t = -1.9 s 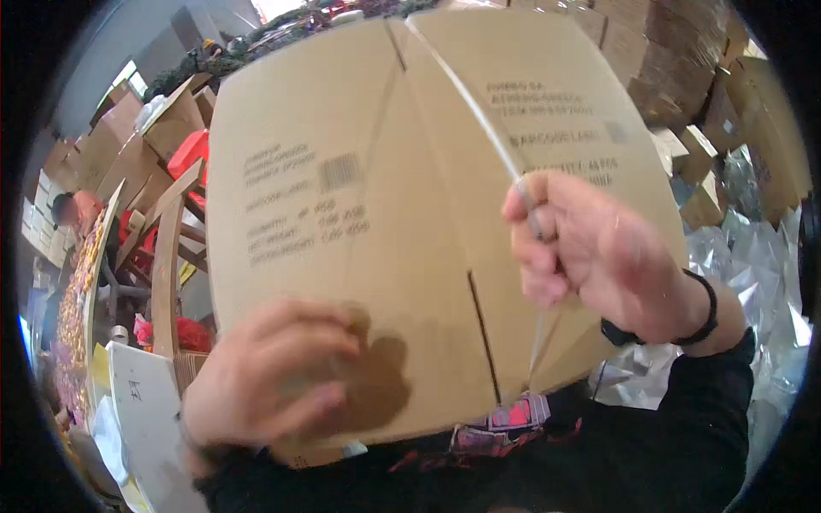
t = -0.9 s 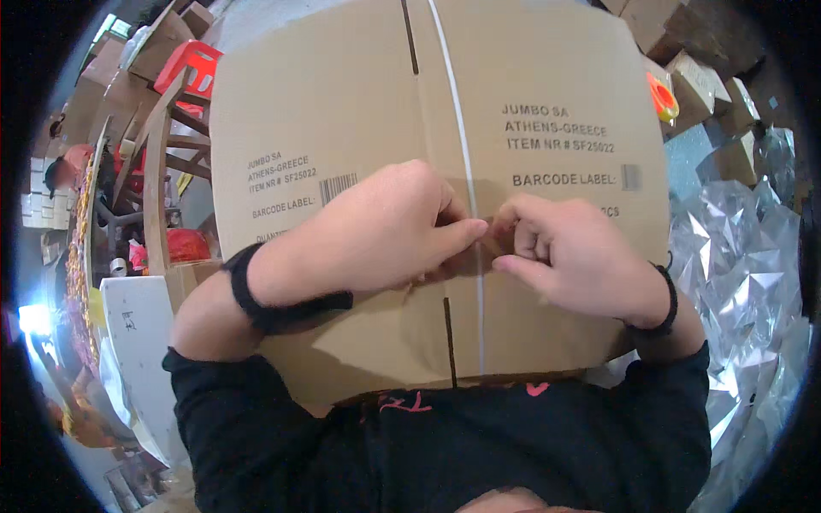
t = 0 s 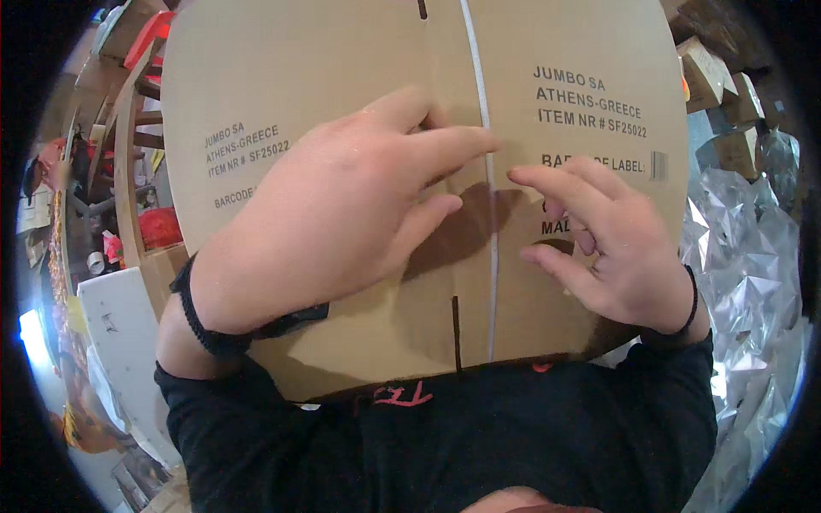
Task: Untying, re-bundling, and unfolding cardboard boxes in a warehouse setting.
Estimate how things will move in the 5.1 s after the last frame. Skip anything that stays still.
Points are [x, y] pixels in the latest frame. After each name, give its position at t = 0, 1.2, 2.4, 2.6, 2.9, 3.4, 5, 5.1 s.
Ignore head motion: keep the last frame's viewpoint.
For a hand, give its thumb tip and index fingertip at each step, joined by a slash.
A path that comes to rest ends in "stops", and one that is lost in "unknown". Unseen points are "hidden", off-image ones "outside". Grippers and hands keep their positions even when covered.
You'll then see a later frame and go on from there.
stack of flattened cardboard boxes: [430, 160] [427, 176] [419, 180] [421, 183] [424, 184] [424, 183] [424, 190] [422, 190]
white plastic strap: [491, 180] [486, 210] [490, 238] [493, 240] [500, 244] [509, 247] [498, 260] [497, 260]
left hand: [431, 194]/[482, 146] [456, 209]/[485, 188] [477, 235]/[476, 195] [478, 231]/[477, 196] [480, 215]/[487, 194] [485, 227]/[488, 202] [462, 243]/[475, 215] [462, 241]/[476, 215]
right hand: [546, 253]/[523, 177] [529, 288]/[516, 236] [529, 282]/[506, 254] [534, 276]/[520, 255] [521, 262]/[513, 243] [531, 260]/[532, 251] [550, 281]/[571, 283] [544, 278]/[574, 284]

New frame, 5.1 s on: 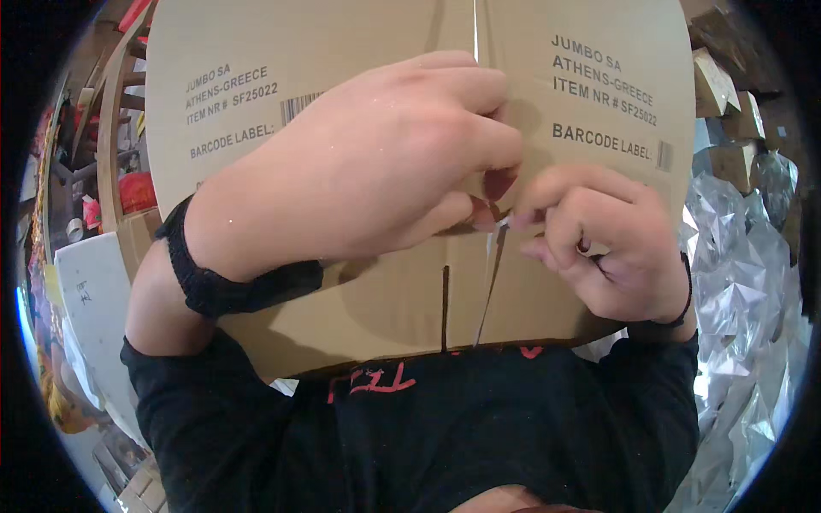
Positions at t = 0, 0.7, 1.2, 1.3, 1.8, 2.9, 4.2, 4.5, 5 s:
white plastic strap: [498, 224] [503, 218] [512, 228] [513, 228] [498, 255] [501, 257] [495, 249] [490, 247] [498, 250]
left hand: [460, 201]/[479, 171] [478, 190]/[490, 158] [480, 207]/[486, 168] [483, 207]/[486, 169] [471, 202]/[471, 165] [461, 245]/[481, 213] [447, 248]/[466, 234] [432, 215]/[443, 202] [454, 238]/[441, 195]
right hand: [546, 250]/[580, 257] [530, 242]/[528, 229] [545, 244]/[535, 231] [543, 246]/[534, 234] [543, 291]/[537, 280] [545, 260]/[545, 244] [538, 256]/[540, 234] [536, 249]/[536, 229] [543, 250]/[537, 236]

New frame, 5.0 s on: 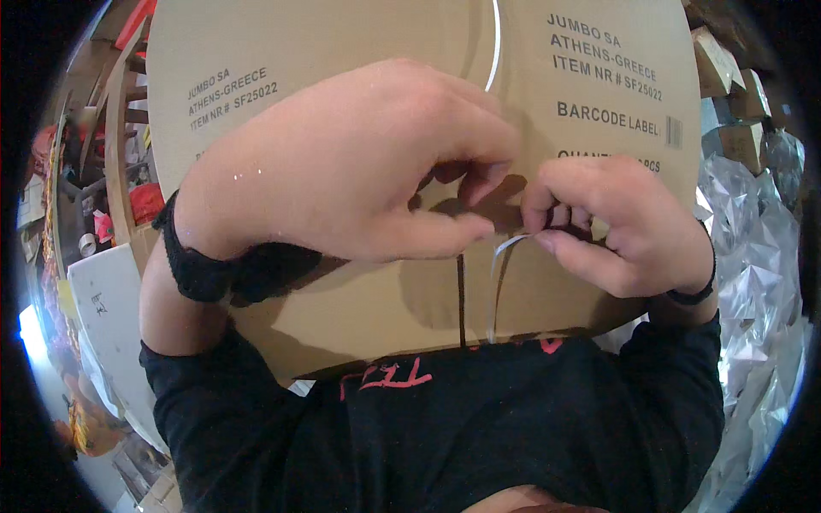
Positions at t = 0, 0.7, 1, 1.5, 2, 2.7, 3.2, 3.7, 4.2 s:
stack of flattened cardboard boxes: [430, 139] [430, 100] [408, 105] [412, 122] [353, 111] [390, 97] [401, 92] [450, 72] [443, 58]
white plastic strap: [513, 239] [520, 205] [537, 174] [543, 350] [609, 274] [624, 202] [704, 124] hidden hidden
left hand: [467, 229]/[451, 185] [494, 260]/[487, 240] [513, 258]/[500, 235] [375, 162]/[313, 94] [368, 339]/[381, 211] [338, 205]/[334, 115] [327, 201]/[325, 85] [321, 201]/[301, 91] [350, 196]/[344, 84]
right hand: [559, 236]/[552, 223] [543, 260]/[544, 222] [531, 281]/[522, 233] [551, 383]/[538, 370] [620, 307]/[620, 296] [644, 171]/[629, 176] unknown

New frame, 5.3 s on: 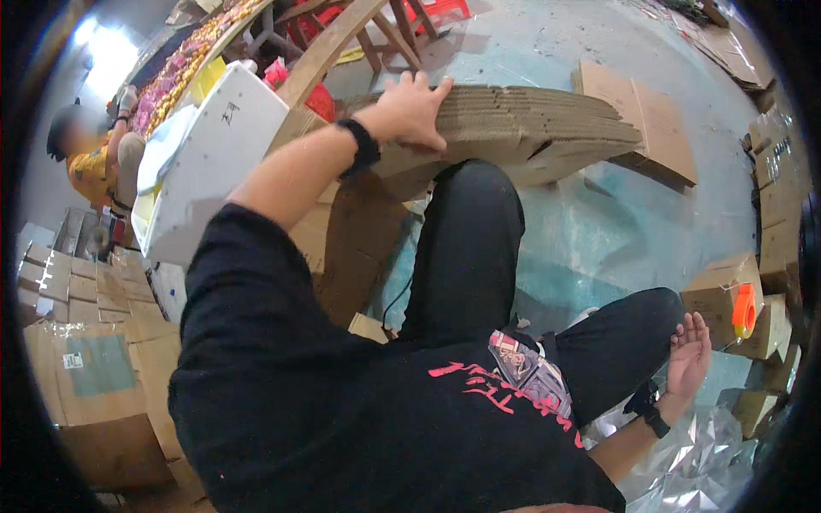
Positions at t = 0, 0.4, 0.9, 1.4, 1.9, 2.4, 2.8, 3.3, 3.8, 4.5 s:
stack of flattened cardboard boxes: [494, 131] [494, 125] [485, 100] [409, 89] [397, 89] stops
left hand: [438, 149]/[450, 79] [434, 121]/[445, 60] [429, 89]/[420, 44] [384, 67]/[342, 66] [362, 84]/[330, 71] [441, 273]/[423, 275] [413, 319]/[400, 312] [634, 243]/[637, 230] [655, 105]/[666, 102] [644, 152]/[641, 150]
right hand: [706, 334]/[697, 312] [697, 326]/[690, 306] [695, 326]/[687, 315] [698, 347]/[688, 335] [695, 316]/[684, 309] [687, 300]/[676, 295] [673, 290]/[662, 286] [689, 327]/[679, 323] [676, 282]/[686, 265] [686, 272]/[687, 257]

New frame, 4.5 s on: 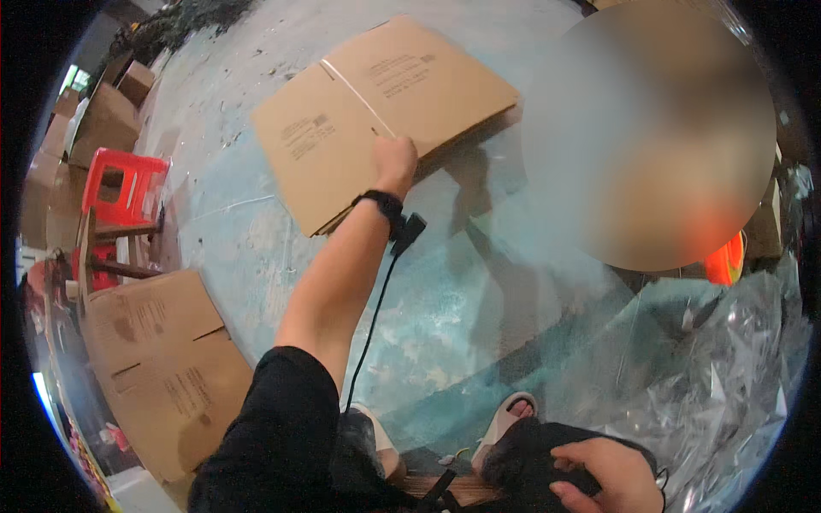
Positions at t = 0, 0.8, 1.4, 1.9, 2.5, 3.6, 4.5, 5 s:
stack of flattened cardboard boxes: [378, 113] [377, 113] [411, 245] outside outside [474, 456] [471, 440] [473, 438]
white plastic strap: [366, 105] [371, 97] [396, 252] outside outside [452, 481] [453, 467] [457, 464]
left hand: [409, 139]/[405, 136] [418, 112]/[421, 125] [431, 289]/[436, 289] outside outside/[460, 504] [441, 424]/[460, 405] [443, 418]/[460, 398] [443, 411]/[459, 398]
right hand: [560, 485]/[561, 450] [563, 476]/[559, 437] outside outside outside [466, 412]/[466, 396] stops

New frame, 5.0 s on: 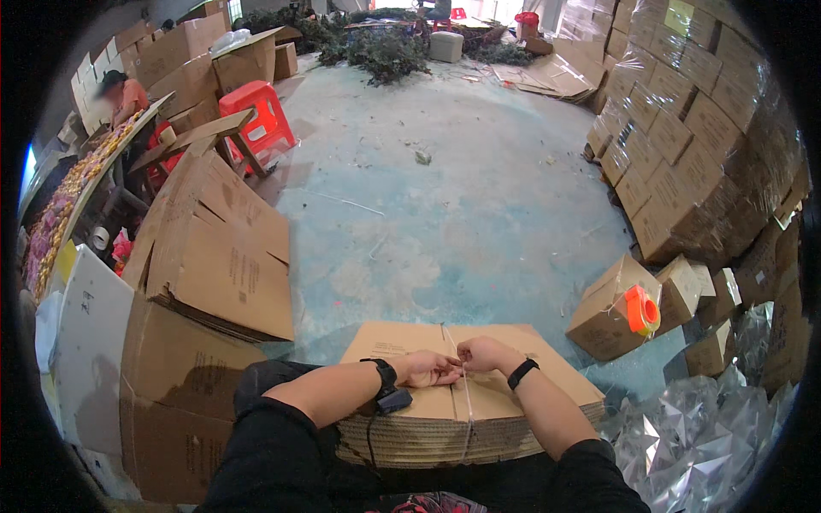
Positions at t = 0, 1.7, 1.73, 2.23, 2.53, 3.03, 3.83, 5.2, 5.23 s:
right hand: [464, 368]/[466, 361] [459, 362]/[464, 356] [459, 363]/[465, 356] [457, 358]/[459, 348] [461, 357]/[459, 349] [453, 362]/[449, 351] [462, 365]/[463, 360] [472, 356]/[472, 356] [472, 357]/[472, 358]

